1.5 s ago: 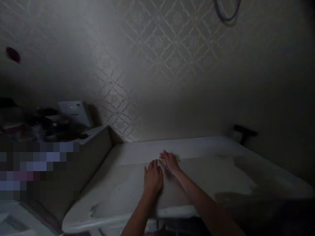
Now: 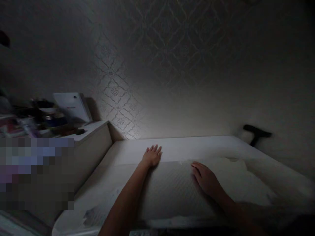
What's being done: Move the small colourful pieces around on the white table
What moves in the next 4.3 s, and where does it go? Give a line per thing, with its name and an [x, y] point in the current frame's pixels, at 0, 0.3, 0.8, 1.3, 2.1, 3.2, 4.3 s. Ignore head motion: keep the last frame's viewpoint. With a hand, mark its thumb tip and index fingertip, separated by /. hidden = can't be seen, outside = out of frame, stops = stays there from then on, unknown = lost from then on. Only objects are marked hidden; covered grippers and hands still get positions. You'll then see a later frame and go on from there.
bunch of small colourful clips: hidden hidden hidden [143, 146] [138, 152] stops
left hand: [161, 153]/[161, 148] [151, 149]/[150, 144] [143, 148]/[144, 143] [145, 147]/[147, 143] [149, 159]/[153, 153] [148, 154]/[143, 147] [165, 167]/[163, 160]

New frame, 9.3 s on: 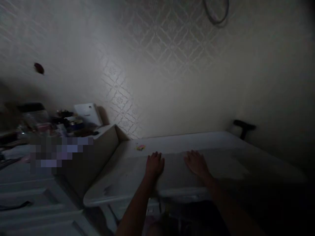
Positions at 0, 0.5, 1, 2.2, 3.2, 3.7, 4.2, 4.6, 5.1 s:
bunch of small colourful clips: [141, 147] [141, 147] [141, 147] hidden [178, 152] [174, 157] stops
right hand: [187, 158]/[188, 154] [187, 158]/[188, 154] [187, 158]/[188, 154] [188, 160]/[188, 155] [187, 158]/[188, 155] [186, 158]/[184, 154] [180, 168]/[174, 160] [198, 162]/[193, 159] [205, 142]/[202, 144]

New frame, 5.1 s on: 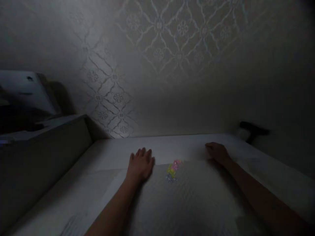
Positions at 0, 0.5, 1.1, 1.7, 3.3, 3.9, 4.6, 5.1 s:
small pink clips: [176, 164] [176, 164] [176, 164] [176, 164] [176, 164] [179, 164] [205, 155] [222, 150]
right hand: [207, 147]/[203, 148] [189, 163]/[181, 159] [187, 167]/[180, 157] [187, 182]/[178, 171] unknown

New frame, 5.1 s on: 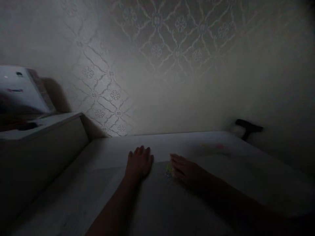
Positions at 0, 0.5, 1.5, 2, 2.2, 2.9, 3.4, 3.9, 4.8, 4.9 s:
small blue clips: [169, 174] [169, 174] [169, 174] [169, 174] [169, 174] hidden hidden [201, 157] [199, 154] [199, 154]
right hand: [174, 173]/[168, 163] [209, 156]/[205, 152] [175, 199]/[168, 179] [203, 172]/[199, 165] [206, 159]/[202, 157] [174, 196]/[164, 182] [197, 182]/[190, 171] [198, 159]/[196, 157] [208, 161]/[207, 159] [209, 158]/[209, 157]

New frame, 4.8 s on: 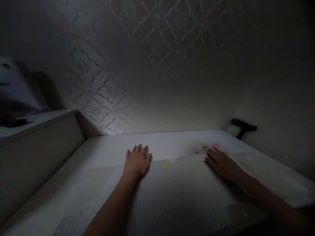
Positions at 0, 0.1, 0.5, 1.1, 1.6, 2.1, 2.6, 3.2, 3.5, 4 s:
small yellow clips: [166, 165] [166, 165] [166, 165] [166, 165] [166, 165] [166, 165] [166, 164] [199, 155] [210, 151] [211, 150]
right hand: [205, 159]/[204, 157] [206, 156]/[206, 155] [204, 154]/[202, 152] [197, 156]/[194, 151] [195, 155]/[193, 149] [185, 168]/[180, 162] [163, 184]/[161, 168] [205, 175]/[200, 167] [210, 160]/[206, 155] [184, 169]/[179, 162]

